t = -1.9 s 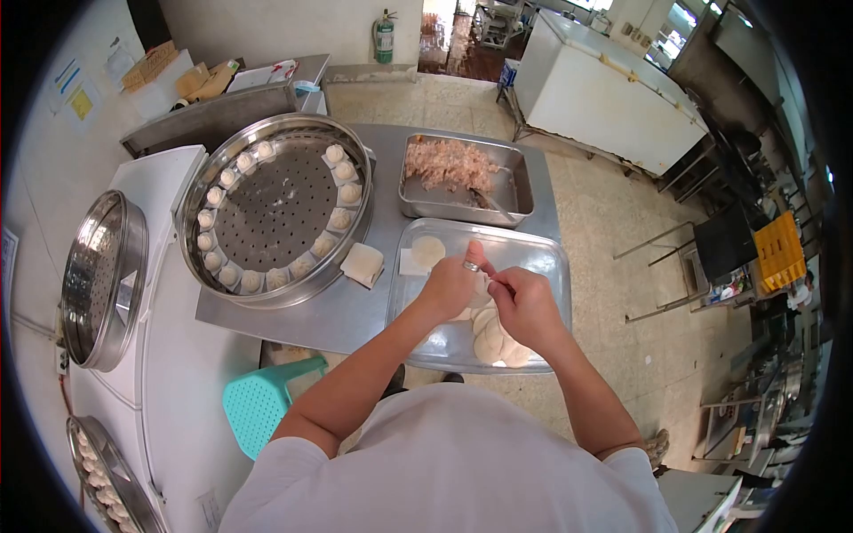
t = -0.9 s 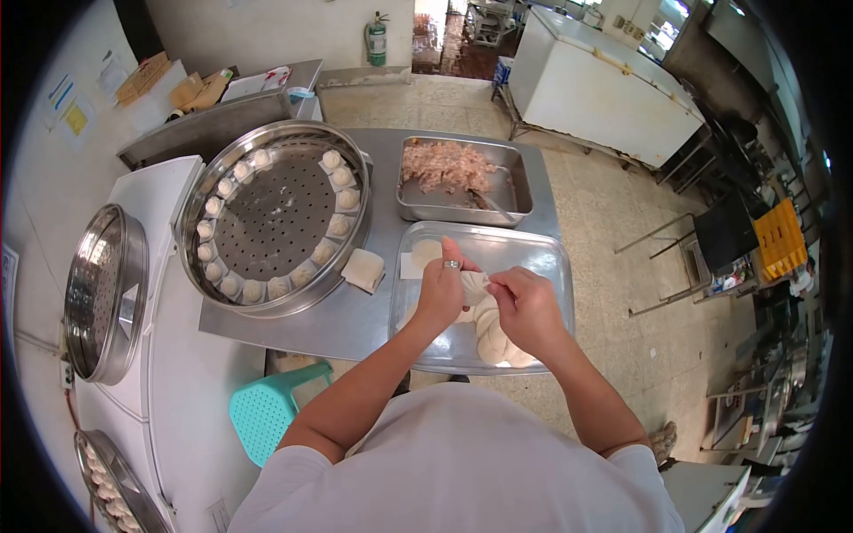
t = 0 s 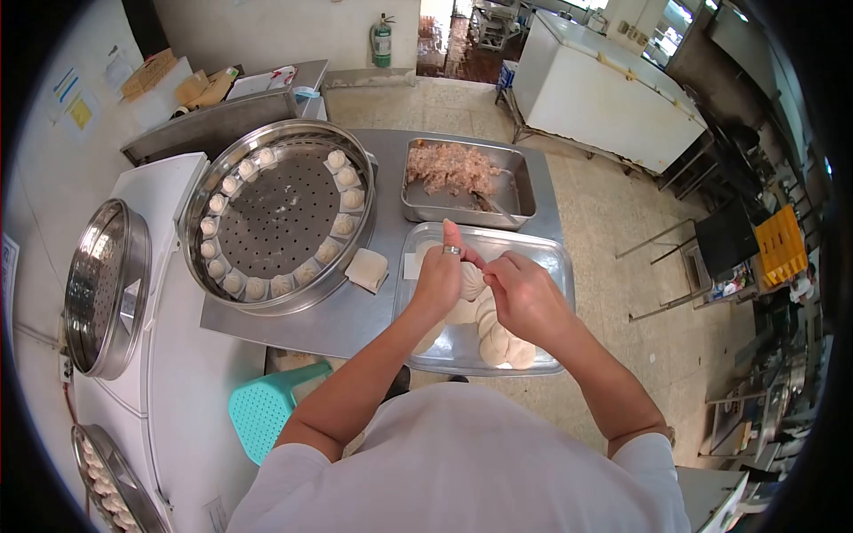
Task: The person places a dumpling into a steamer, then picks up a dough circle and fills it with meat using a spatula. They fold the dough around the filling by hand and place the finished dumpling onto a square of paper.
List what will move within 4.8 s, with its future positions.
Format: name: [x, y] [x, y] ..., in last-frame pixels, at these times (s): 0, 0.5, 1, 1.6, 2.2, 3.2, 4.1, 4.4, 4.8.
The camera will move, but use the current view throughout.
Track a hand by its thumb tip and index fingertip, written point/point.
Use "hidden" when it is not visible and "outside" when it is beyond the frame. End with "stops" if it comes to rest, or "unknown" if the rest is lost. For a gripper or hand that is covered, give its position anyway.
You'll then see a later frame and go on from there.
pleated white dumpling: [471, 281] [470, 286] [472, 295] [473, 304] [474, 306] [480, 310] [496, 325] [511, 329] [520, 353]
left hand: [445, 219]/[479, 270] [440, 231]/[480, 275] [446, 237]/[480, 288] [450, 255]/[478, 296] [443, 252]/[480, 291] [449, 259]/[486, 297] [459, 266]/[508, 299] [473, 275]/[521, 295] [488, 298]/[527, 313]
right hand: [493, 278]/[489, 273] [492, 281]/[491, 279] [495, 301]/[488, 294] [491, 301]/[491, 296] [494, 306]/[487, 295] [493, 301]/[497, 300] [502, 340]/[512, 311] [514, 345]/[524, 313] [527, 366]/[522, 336]

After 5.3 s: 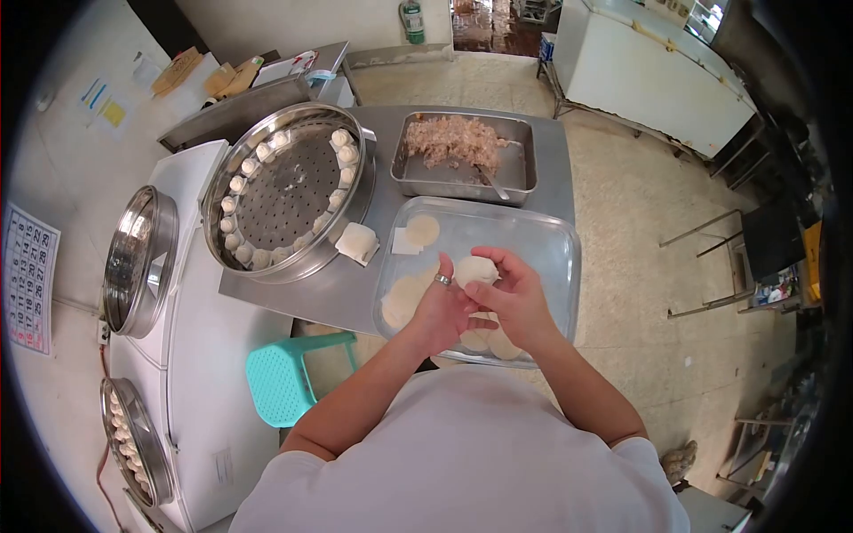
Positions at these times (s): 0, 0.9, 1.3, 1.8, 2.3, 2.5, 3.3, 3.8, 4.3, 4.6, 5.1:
pleated white dumpling: [475, 272] [457, 273] [477, 298] [487, 309] [501, 333] [503, 336] [467, 317] [476, 296] [463, 237] [454, 233] [454, 237]
white paper square: hidden [347, 234] [350, 234] [383, 303] [386, 304] [386, 306] [435, 237] [450, 237] [443, 232] [443, 232] [442, 239]
left hand: [439, 250]/[494, 272] [392, 239]/[381, 237] [409, 260]/[389, 258] [389, 308]/[379, 298] [384, 303]/[378, 306] [380, 304]/[376, 304] [428, 241]/[437, 233] [436, 250]/[446, 240] [429, 259]/[441, 245] [429, 258]/[441, 245] [428, 253]/[442, 232]
right hand: [472, 280]/[474, 253] [457, 266]/[450, 264] [478, 292]/[473, 285] [487, 304]/[482, 296] [502, 328]/[493, 321] [504, 333]/[495, 325] [466, 312]/[465, 300] [465, 299]/[481, 287] [457, 244]/[468, 227] [453, 242]/[458, 222] [454, 246]/[457, 227]

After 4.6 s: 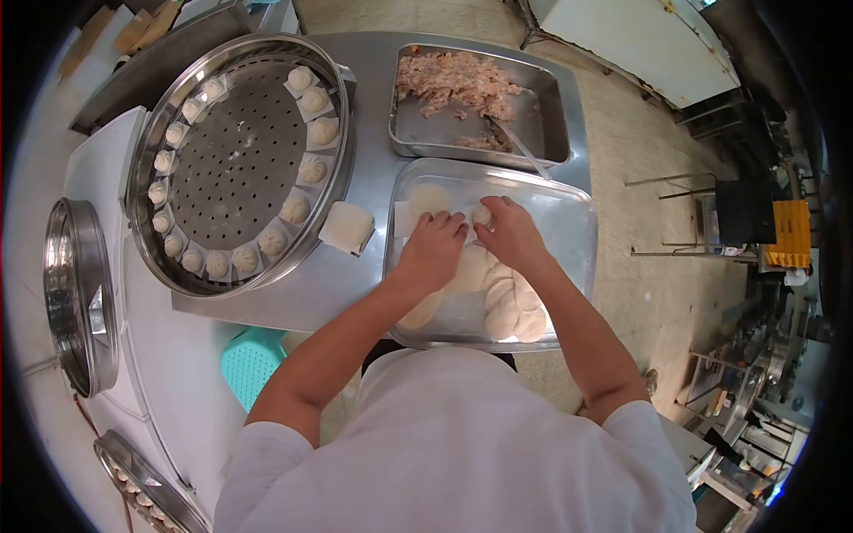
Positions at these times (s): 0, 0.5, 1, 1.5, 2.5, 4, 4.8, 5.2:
pleated white dumpling: [481, 216] [478, 220] [479, 219] [470, 219] [288, 75] [234, 75] stops
white paper square: [469, 220] [473, 230] [481, 231] [477, 226] [274, 82] [233, 80] [240, 80] [240, 80]
left hand: [451, 248]/[462, 229] [450, 242]/[466, 214] [456, 242]/[474, 214] [422, 280]/[419, 257] [205, 255]/[195, 238] [211, 249]/[202, 232] [319, 258]/[321, 233] [446, 291]/[447, 271]
right hand: [480, 228]/[485, 201] [481, 232]/[483, 206] [489, 236]/[494, 210] [486, 235]/[475, 207] [256, 84]/[266, 69] [224, 67]/[225, 57] [578, 208]/[578, 215] [519, 271]/[522, 258]

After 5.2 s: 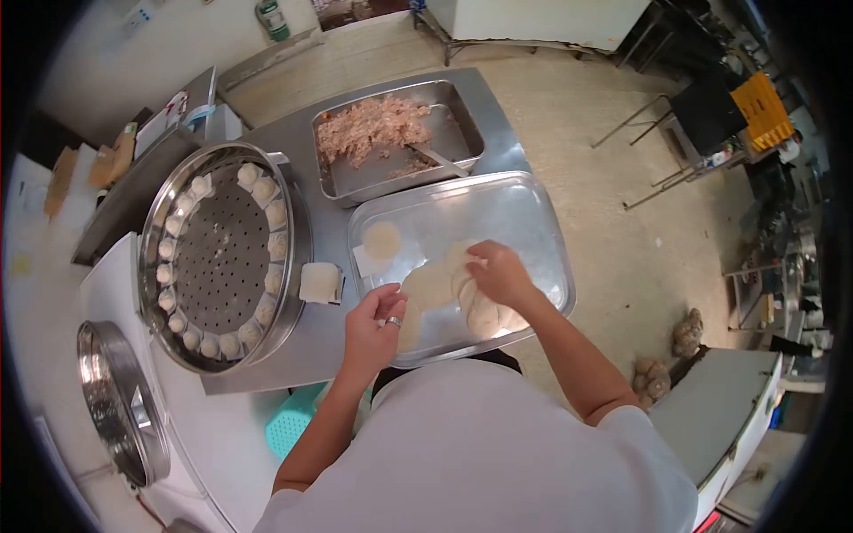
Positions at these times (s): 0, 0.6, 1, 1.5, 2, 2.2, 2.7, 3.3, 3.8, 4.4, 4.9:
flat dough circle: [429, 285] [417, 290] [420, 290] [412, 306] [407, 302] [396, 304] [383, 299] [385, 283] [371, 262] [379, 192] [375, 213]
metal spatula: [440, 160] [440, 160] [440, 160] [440, 160] [440, 160] [440, 160] [423, 140] [408, 166] [392, 171] [405, 202] [416, 215]
left hand: [400, 305]/[397, 288] [388, 326]/[379, 312] [385, 320]/[381, 306] [408, 300]/[418, 298] [415, 312]/[417, 312] [395, 301]/[398, 298] [378, 290]/[382, 287] [374, 266]/[390, 267] [345, 244]/[370, 238] [347, 190]/[365, 173] [341, 200]/[366, 188]
right hand: [471, 266]/[472, 254] [419, 288]/[414, 276] [421, 289]/[424, 287] [419, 292]/[419, 286] [407, 297]/[413, 298] [409, 180]/[413, 182] [436, 135]/[437, 137] [421, 159]/[427, 161] [406, 167]/[409, 167] [430, 223]/[414, 205] [444, 223]/[430, 203]

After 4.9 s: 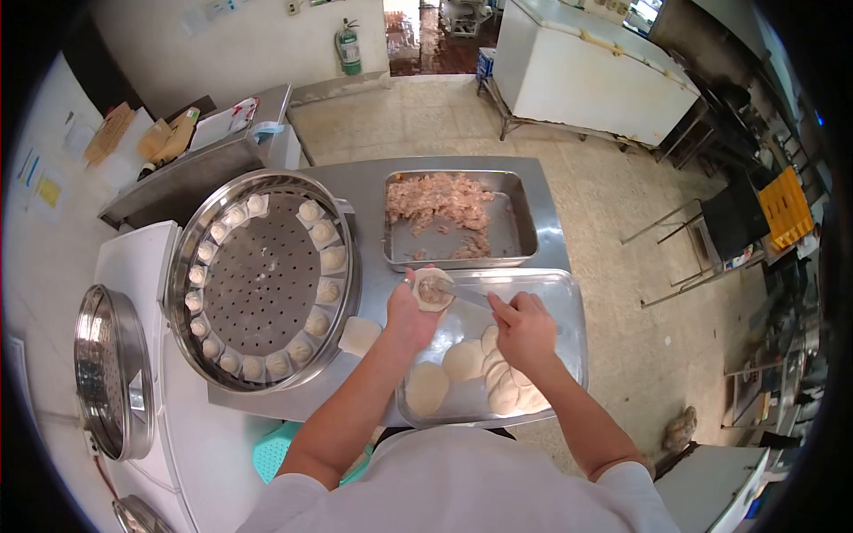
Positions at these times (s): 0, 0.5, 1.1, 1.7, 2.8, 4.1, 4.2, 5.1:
flat dough circle: [433, 289] [423, 305] [406, 314] [398, 305] [395, 279] [406, 320] [406, 332] [452, 353]
metal spatula: [475, 302] [456, 300] [461, 221] [442, 251] [425, 280] [498, 243] [495, 245] [493, 251]
left hand: [406, 271]/[432, 266] [396, 272]/[431, 285] [418, 317]/[415, 300] [410, 309]/[406, 295] [365, 264]/[400, 260] [413, 319]/[415, 306] [409, 328]/[415, 317] [445, 345]/[460, 338]
right hand: [498, 315]/[491, 297] [496, 308]/[474, 297] [480, 234]/[467, 225] [465, 248]/[458, 247] [463, 302]/[441, 285] [524, 282]/[520, 274] [515, 273]/[515, 268] [463, 412]/[462, 411]

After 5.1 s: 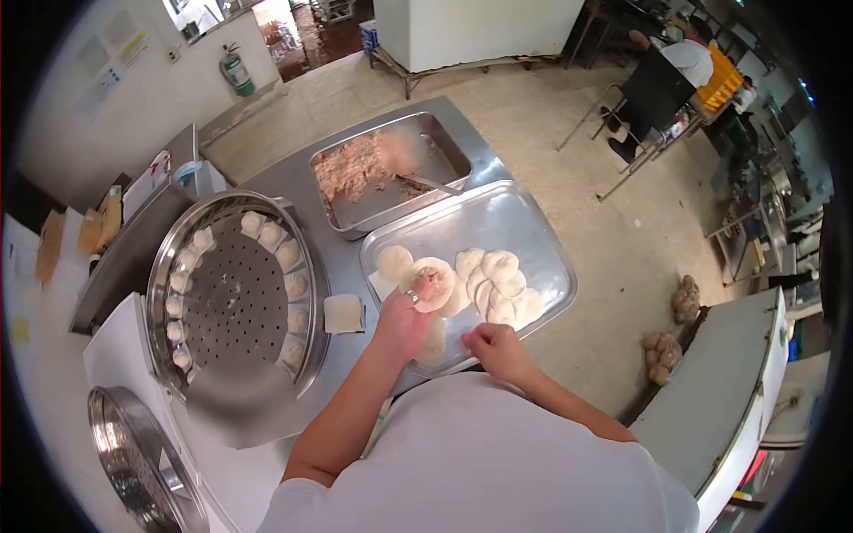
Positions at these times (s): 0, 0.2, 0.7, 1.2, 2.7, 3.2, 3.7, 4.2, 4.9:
flat dough circle: [429, 284] [450, 285] [502, 295] [519, 294] [454, 316] [467, 313] [466, 302] [462, 306] [475, 314]
left hand: [419, 278]/[431, 268] [443, 282]/[455, 273] [506, 291]/[507, 284] [523, 291]/[522, 280] [462, 311]/[461, 303] [480, 312]/[481, 306] [464, 299]/[472, 294] [458, 297]/[468, 288] [481, 309]/[483, 302]
right hand: [466, 339]/[466, 340] [469, 311]/[466, 319] [522, 302]/[521, 313] [543, 293]/[536, 301] [478, 312]/[478, 308] [489, 304]/[488, 303] [491, 299]/[491, 298] [483, 301]/[484, 302] [496, 308]/[496, 306]

